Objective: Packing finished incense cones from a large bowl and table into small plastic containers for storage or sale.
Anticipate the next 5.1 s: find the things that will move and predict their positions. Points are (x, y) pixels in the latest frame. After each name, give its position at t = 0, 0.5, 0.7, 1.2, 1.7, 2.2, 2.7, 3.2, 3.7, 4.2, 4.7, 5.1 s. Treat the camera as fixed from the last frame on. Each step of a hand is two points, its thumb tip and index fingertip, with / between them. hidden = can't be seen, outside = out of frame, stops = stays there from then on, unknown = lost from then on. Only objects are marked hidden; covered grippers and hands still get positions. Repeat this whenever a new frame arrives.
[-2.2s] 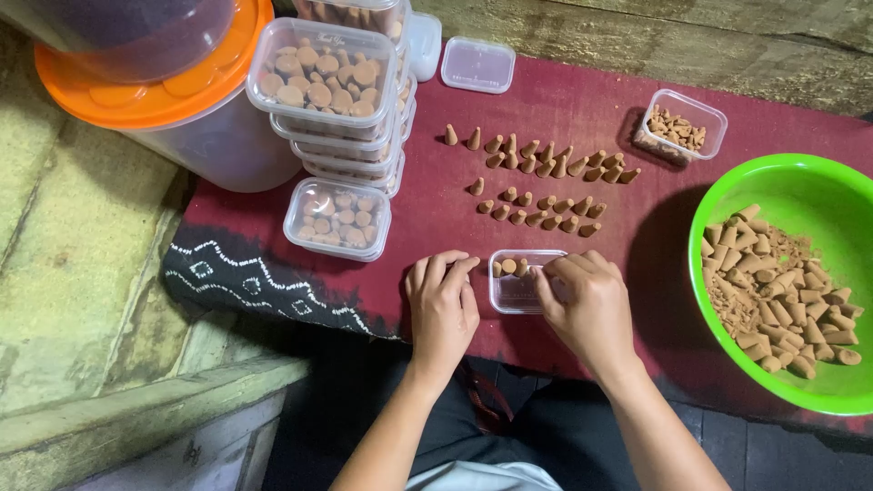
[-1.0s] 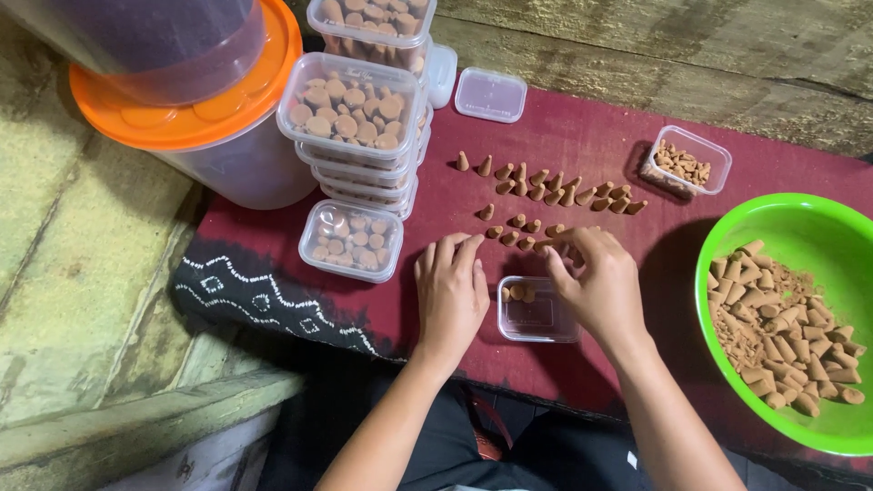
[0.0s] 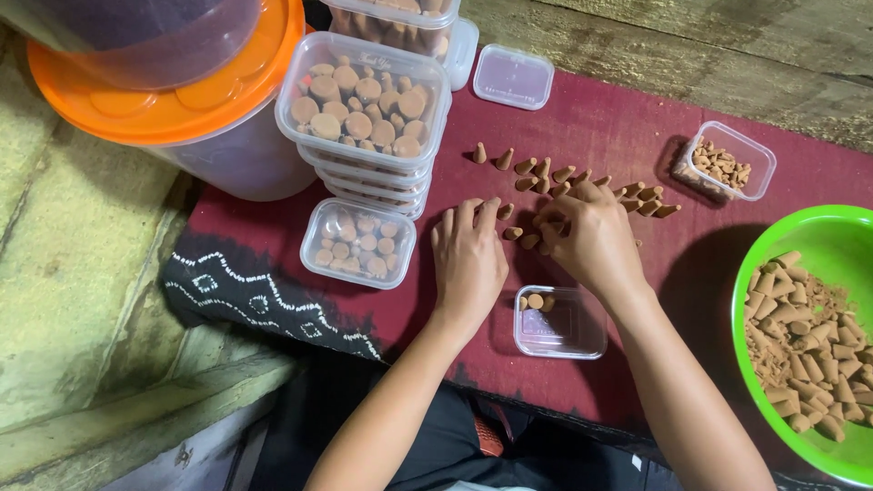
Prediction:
brown incense cone: (542, 222) (579, 251) (595, 281) (592, 325) hidden hidden hidden hidden hidden hidden (560, 306) (560, 305)
left hand: (490, 238)/(496, 204) (497, 261)/(506, 230) (494, 286)/(510, 261) (504, 331)/(526, 317) (507, 320)/(521, 306) (511, 315)/(524, 304) (510, 315)/(520, 305) (509, 315)/(519, 304) (506, 316)/(516, 304) (501, 314)/(510, 303) (500, 312)/(509, 302) (501, 304)/(511, 292)
right hand: (544, 231)/(549, 218) (572, 263)/(577, 250) (588, 295)/(591, 280) (590, 333)/(588, 325) (577, 322)/(585, 317) (568, 317)/(574, 319) (563, 317)/(569, 316) (566, 318)/(566, 316) (566, 318)/(565, 314) (566, 318)/(566, 312) (572, 321)/(575, 311) (576, 310)/(588, 305)

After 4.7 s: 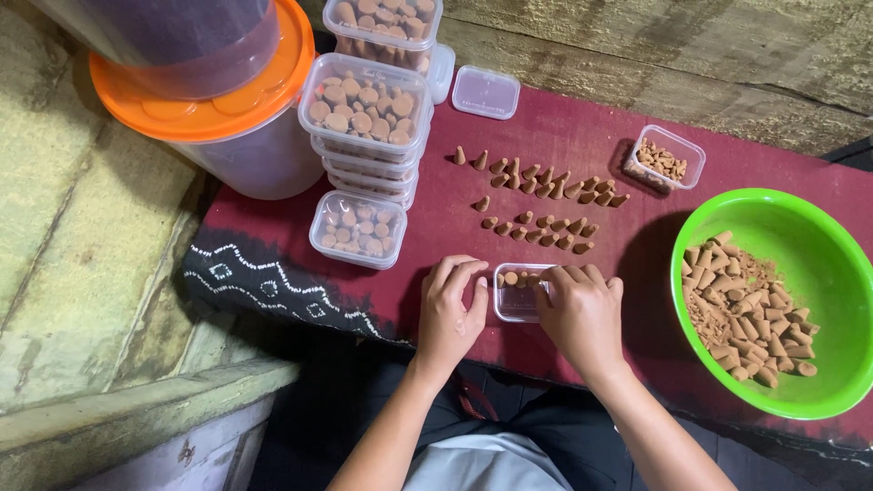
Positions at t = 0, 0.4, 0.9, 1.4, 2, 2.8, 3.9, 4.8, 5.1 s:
brown incense cone: (513, 166) (513, 166) (513, 166) (513, 166) (513, 166) (515, 163) (561, 230) hidden hidden
left hand: (480, 281)/(487, 270) (481, 274)/(489, 262) (481, 246)/(488, 231) (477, 215)/(480, 191) (469, 199)/(475, 178) (471, 193)/(475, 174) (497, 258)/(509, 240) (493, 286)/(501, 274) (492, 285)/(502, 274)
right hand: (544, 293)/(545, 283) (545, 279)/(554, 274) (548, 243)/(555, 240) (537, 213)/(548, 203) (525, 191)/(528, 176) (522, 168)/(526, 159) (558, 235)/(555, 230) (550, 284)/(554, 281) (548, 285)/(551, 282)

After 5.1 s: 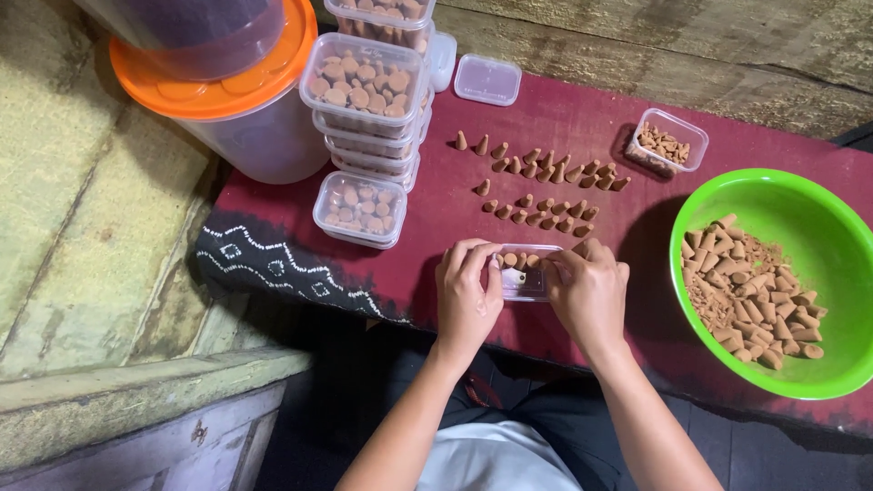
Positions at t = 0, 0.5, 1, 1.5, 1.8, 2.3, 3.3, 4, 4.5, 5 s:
left hand: (491, 265)/(501, 253) (494, 262)/(503, 252) (493, 261)/(502, 249) (492, 261)/(503, 245) (493, 258)/(503, 241) (491, 261)/(503, 242) (493, 260)/(508, 240) (498, 260)/(505, 240) (495, 260)/(507, 238) (484, 255)/(488, 231)
right hand: (549, 267)/(552, 264) (549, 266)/(550, 263) (551, 267)/(559, 260) (551, 267)/(561, 251) (561, 268)/(563, 255) (561, 270)/(563, 251) (566, 273)/(556, 263) (567, 271)/(559, 264) (565, 274)/(558, 263) (585, 262)/(582, 244)

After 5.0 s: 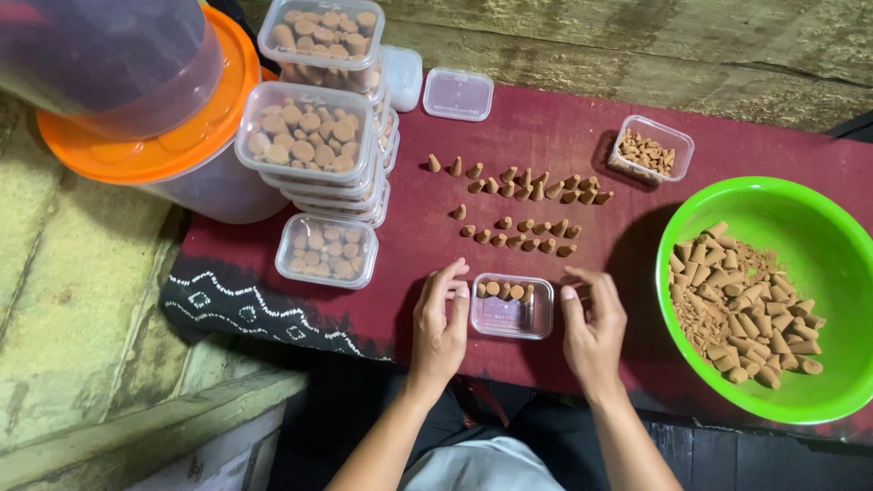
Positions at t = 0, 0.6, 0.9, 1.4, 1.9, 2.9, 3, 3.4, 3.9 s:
brown incense cone: (467, 230) (467, 230) (467, 230) (467, 226) (498, 237) (514, 294) (514, 295) (504, 296) (487, 301)
left hand: (461, 289)/(464, 262) (444, 240)/(446, 219) (443, 240)/(450, 227) (441, 240)/(451, 228) (452, 254)/(464, 239) (467, 302)/(479, 287) (467, 303)/(477, 289) (457, 302)/(467, 289) (451, 300)/(460, 291)
right hand: (567, 288)/(564, 268) (510, 226)/(511, 213) (488, 230)/(490, 221) (475, 234)/(479, 227) (506, 248)/(507, 236) (519, 311)/(517, 295) (516, 311)/(516, 296) (508, 310)/(509, 300) (498, 312)/(490, 301)

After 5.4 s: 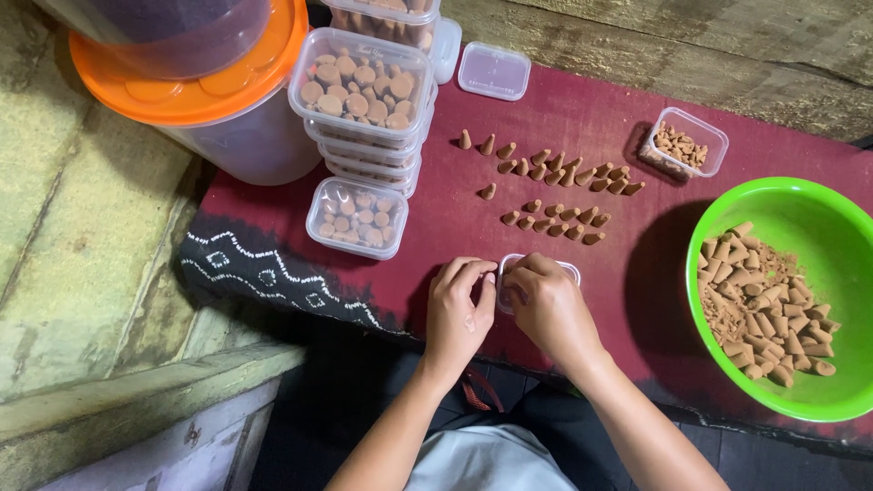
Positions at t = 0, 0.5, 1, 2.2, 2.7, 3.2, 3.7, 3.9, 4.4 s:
left hand: (488, 278)/(496, 269) (487, 274)/(496, 269) (486, 274)/(495, 269) (483, 274)/(492, 266) (485, 272)/(491, 260) (492, 265)/(487, 285) (494, 268)/(492, 277) (494, 267)/(493, 272) (489, 247)/(488, 239)
right hand: (514, 294)/(509, 289) (515, 294)/(510, 284) (516, 295)/(509, 287) (516, 291)/(515, 284) (517, 290)/(516, 283) (528, 285)/(537, 296) (534, 286)/(544, 297) (537, 288)/(543, 292) (547, 256)/(552, 254)

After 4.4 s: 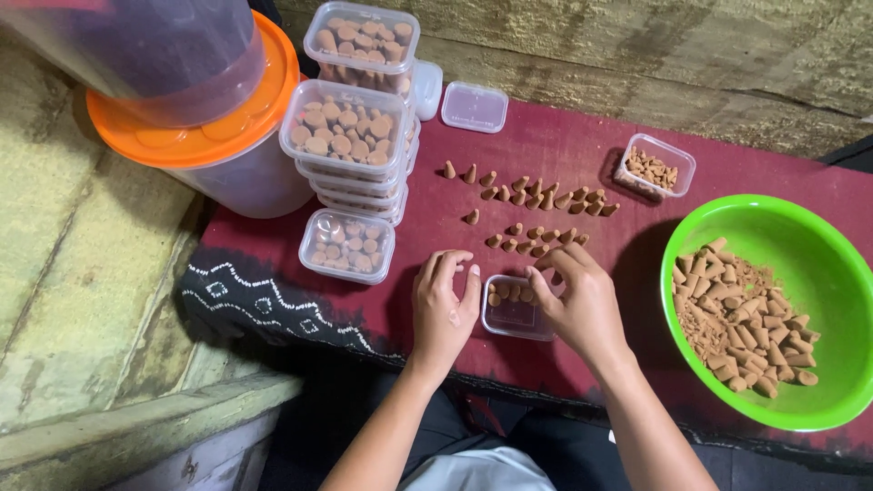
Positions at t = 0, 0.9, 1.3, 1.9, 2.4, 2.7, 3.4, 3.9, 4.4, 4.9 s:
brown incense cone: (449, 170) (447, 165) (450, 165) (542, 253) (520, 306) (502, 313) (496, 314) stops
left hand: (472, 269)/(471, 262) (452, 197)/(444, 178) (450, 201)/(446, 181) (463, 283)/(465, 267) (473, 308)/(475, 296) (472, 309)/(475, 299) (471, 306)/(475, 299) (468, 304)/(471, 296) (466, 303)/(468, 291) (466, 300)/(469, 288)
right hand: (530, 276)/(534, 274) (464, 175)/(461, 160) (455, 172)/(455, 164) (542, 251)/(541, 238) (525, 316)/(521, 304) (509, 323)/(509, 316) (495, 320)/(497, 311) (509, 322)/(509, 309) (511, 312)/(509, 305) (522, 310)/(526, 322)

